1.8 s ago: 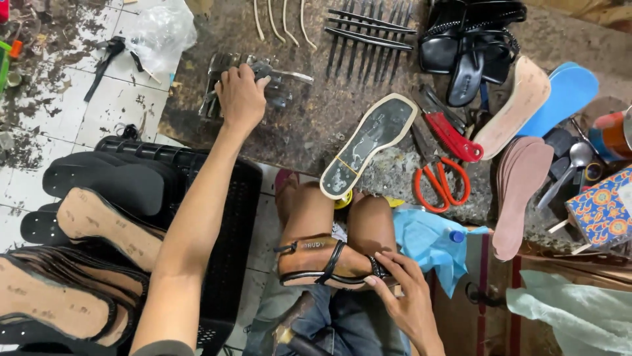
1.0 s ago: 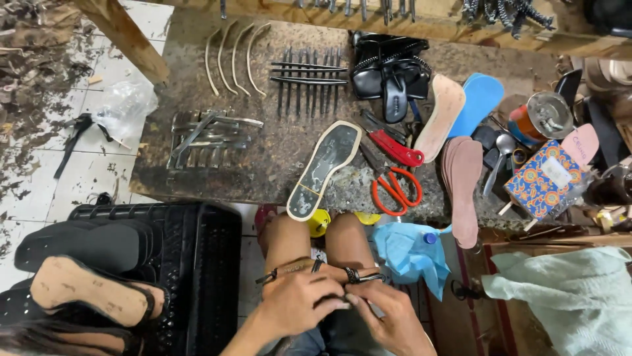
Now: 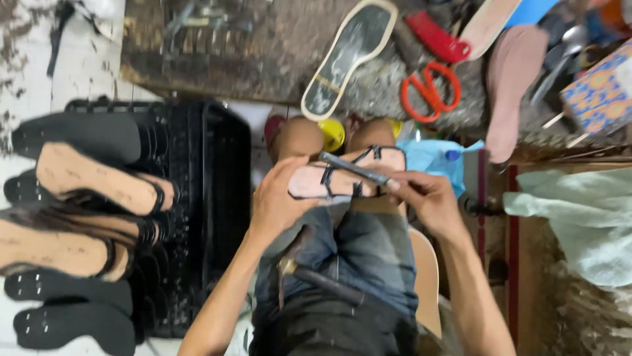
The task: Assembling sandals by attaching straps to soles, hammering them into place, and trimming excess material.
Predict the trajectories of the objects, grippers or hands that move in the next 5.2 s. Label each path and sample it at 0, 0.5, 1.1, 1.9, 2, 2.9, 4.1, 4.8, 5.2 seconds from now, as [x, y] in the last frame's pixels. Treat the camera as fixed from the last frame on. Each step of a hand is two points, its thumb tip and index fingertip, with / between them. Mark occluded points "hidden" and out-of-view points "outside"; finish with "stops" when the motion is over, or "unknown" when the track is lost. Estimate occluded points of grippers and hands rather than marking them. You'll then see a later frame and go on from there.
black strappy sandal on a last: [348, 174] [350, 179] [351, 176] [352, 176] [352, 176] [354, 174] [348, 187] [331, 187] [331, 187]
metal shank strip: [357, 170] [332, 184] [337, 178] [338, 176] [335, 177] [331, 180] hidden hidden hidden
cobbler's hammer: [308, 275] [308, 275] [308, 275] [315, 251] [375, 236] [507, 276] [330, 278] stops
pink sole insert: [513, 91] [513, 91] [513, 91] [513, 91] [513, 91] [513, 91] [540, 88] [402, 185] [353, 225]
left hand: [316, 203]/[306, 159] [321, 207]/[310, 165] [307, 176]/[309, 160] [304, 173]/[307, 162] [303, 173]/[306, 162] [300, 176]/[298, 166] [346, 195]/[342, 188] [380, 231]/[382, 232] [339, 246]/[337, 223]
right hand: [389, 183]/[384, 173] [361, 180]/[354, 171] [370, 177]/[363, 162] [315, 266]/[316, 241] [352, 257]/[350, 225] [371, 221]/[378, 226] [529, 132]/[523, 146] [406, 245]/[416, 230] [354, 257]/[382, 222]

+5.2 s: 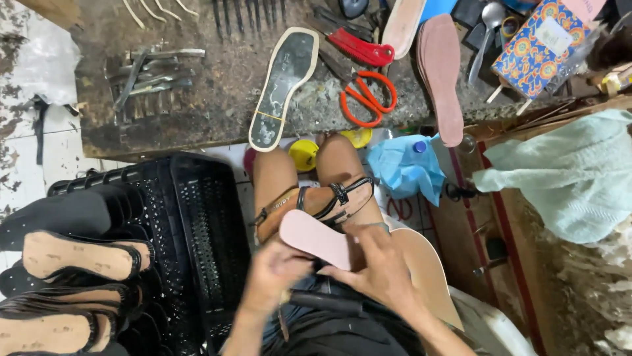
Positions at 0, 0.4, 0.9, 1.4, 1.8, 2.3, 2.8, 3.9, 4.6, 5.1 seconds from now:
pink sole insert: [320, 240] [296, 247] [313, 253] [286, 226] [287, 226] [320, 247] [314, 248] [287, 250] [286, 230] [305, 185]
orange-handled scissors: [358, 89] [358, 89] [358, 89] [360, 95] [393, 215] [363, 257] [368, 259] [364, 261] [387, 256] [403, 253]
left hand: [309, 264]/[306, 241] [321, 264]/[320, 258] [306, 266]/[302, 229] [304, 221]/[293, 195] [313, 216]/[307, 203] [335, 245]/[330, 227] [334, 246]/[330, 224] [324, 241]/[321, 226] [340, 234]/[337, 230] [351, 212]/[346, 196]
right hand: [326, 271]/[346, 231] [327, 274]/[321, 249] [318, 281]/[310, 226] [372, 115]/[382, 113] [383, 220]/[382, 222] [358, 274]/[348, 256] [362, 276]/[362, 261] [358, 278]/[356, 268] [375, 273]/[374, 256] [390, 267]/[394, 253]

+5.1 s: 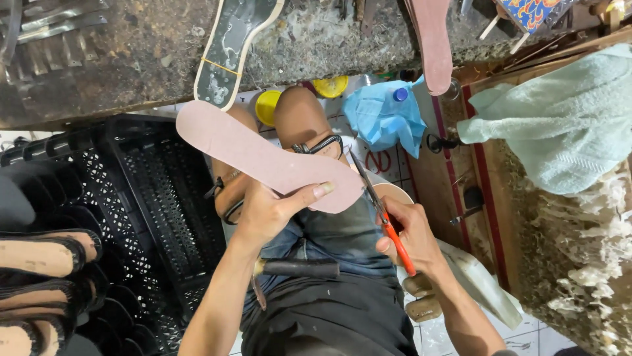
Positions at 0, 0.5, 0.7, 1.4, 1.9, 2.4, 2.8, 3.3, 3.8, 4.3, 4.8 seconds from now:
black strappy sandal on a last: [301, 151] [301, 151] [301, 151] [301, 151] [297, 160] [299, 142] [300, 144] [298, 149] [300, 149] [293, 165] [298, 159]
cobbler's hammer: [281, 267] [281, 267] [281, 267] [281, 267] [281, 267] [281, 267] [281, 267] [281, 267] [281, 267] [281, 267] [268, 270]
pink sole insert: [270, 163] [236, 190] [233, 193] [258, 243] [259, 186] [266, 173] [264, 170] [267, 169] [265, 166] [261, 167] [290, 167]
orange-handled scissors: [388, 223] [355, 56] [335, 26] [339, 30] stops
left hand: [329, 189]/[322, 169] [285, 192]/[281, 178] [281, 195]/[282, 180] [259, 275]/[251, 228] [264, 232]/[217, 205] [248, 201]/[218, 159] [255, 206]/[219, 159] [239, 187]/[236, 171] [248, 181]/[239, 167] [243, 181]/[234, 169] [259, 155]/[265, 134]
right hand: [375, 244]/[378, 223] [345, 71]/[360, 51] [331, 43]/[333, 23] [304, 268]/[295, 247] [289, 223]/[287, 179] [306, 171]/[286, 144] [303, 172]/[286, 142] [303, 170]/[291, 145] [291, 178]/[281, 140] [251, 150]/[224, 128] [277, 280]/[272, 253]

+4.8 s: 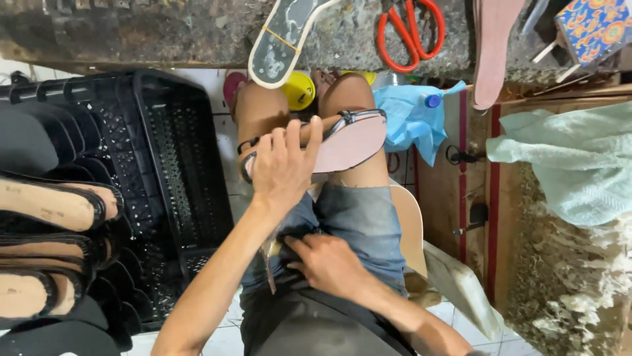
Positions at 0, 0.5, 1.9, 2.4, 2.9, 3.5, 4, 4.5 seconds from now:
black strappy sandal on a last: [318, 144] [315, 137] [315, 163] [314, 146] [312, 142] [316, 152] [301, 140] [289, 134]
cobbler's hammer: [279, 251] [397, 172] [385, 239] [356, 222] [353, 193] [389, 188] [365, 168] [319, 158]
pink sole insert: [334, 153] [331, 144] [317, 159] [317, 144] [314, 136] [320, 163] [298, 150] [274, 149]
left hand: [303, 135]/[316, 116] [290, 141]/[314, 110] [323, 162]/[288, 135] [322, 157]/[285, 134] [323, 154]/[283, 132] [303, 187]/[275, 143] [287, 160]/[258, 129] [283, 155]/[259, 126]
right hand: [293, 263]/[291, 236] [378, 192]/[384, 189] [362, 242]/[368, 226] [336, 200]/[340, 199] [335, 173]/[339, 169] [360, 179]/[362, 164] [326, 162]/[329, 156] [269, 152]/[276, 147]

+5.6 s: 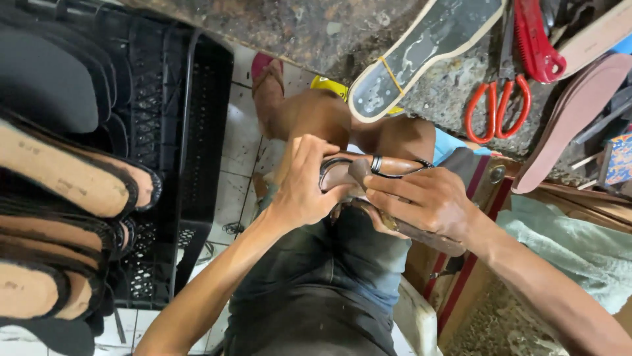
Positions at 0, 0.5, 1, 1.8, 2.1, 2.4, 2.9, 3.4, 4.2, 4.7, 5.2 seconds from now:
black strappy sandal on a last: [373, 173] [382, 186] [385, 196] [383, 194] [390, 192] [394, 190] [399, 189] [411, 197] [422, 193] [411, 202] [413, 244]
cobbler's hammer: [393, 218] [411, 219] [354, 237] [349, 250] [410, 273] [469, 339] [430, 257] [444, 285] [463, 236] [475, 242] [512, 302]
pink sole insert: [342, 177] [360, 188] [387, 207] [382, 205] [399, 204] [402, 201] [412, 200] [422, 209] [430, 206] [417, 214] [413, 249]
left hand: [353, 188]/[337, 152] [357, 198]/[348, 159] [378, 218]/[394, 174] [379, 212]/[390, 172] [375, 208]/[401, 174] [367, 181]/[396, 166] [373, 171]/[401, 166] [386, 172]/[413, 168] [394, 181]/[413, 172] [380, 193]/[414, 179] [432, 265]/[421, 203]
right hand: [370, 206]/[375, 200] [390, 207]/[406, 203] [373, 254]/[371, 231] [333, 259]/[347, 239] [390, 282]/[403, 264] [433, 323]/[415, 300] [418, 260]/[405, 245] [423, 281]/[405, 279] [439, 263]/[433, 246] [464, 248]/[436, 273] [496, 285]/[510, 270]

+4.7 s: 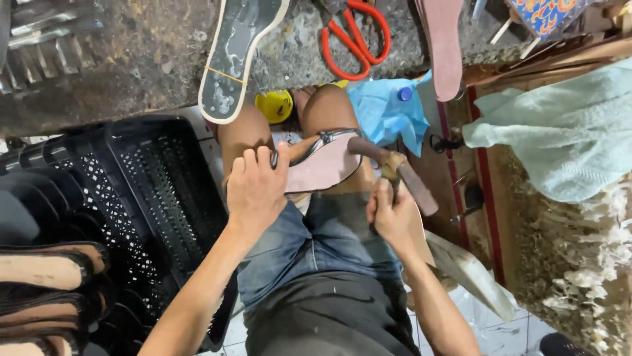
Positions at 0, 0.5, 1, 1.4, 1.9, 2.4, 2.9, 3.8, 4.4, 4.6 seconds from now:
black strappy sandal on a last: [301, 163] [314, 200] [303, 203] [301, 199] [301, 188] [299, 186] [296, 184] [294, 180] stops
cobbler's hammer: [392, 168] [433, 210] [381, 176] [389, 192] [343, 191] [352, 170] [327, 152] [338, 222] [325, 202] [335, 158]
pink sole insert: [314, 171] [316, 203] [307, 207] [304, 202] [305, 189] [303, 187] [299, 184] [297, 179] stops
left hand: [271, 169]/[285, 143] [332, 211]/[311, 159] [323, 201]/[298, 167] [302, 188]/[289, 171] [298, 181]/[277, 167] [308, 180]/[278, 164] [305, 179]/[276, 167] [288, 170]/[275, 164] [287, 169]/[275, 165] [282, 170]/[269, 163]
right hand: [381, 180]/[373, 215] [409, 201]/[418, 179] [355, 169]/[357, 158] [357, 179]/[360, 170] [322, 181]/[321, 172] [324, 166]/[326, 155] [305, 152]/[304, 150] [315, 212]/[315, 208] [314, 194]/[318, 185] [309, 156]/[309, 142]

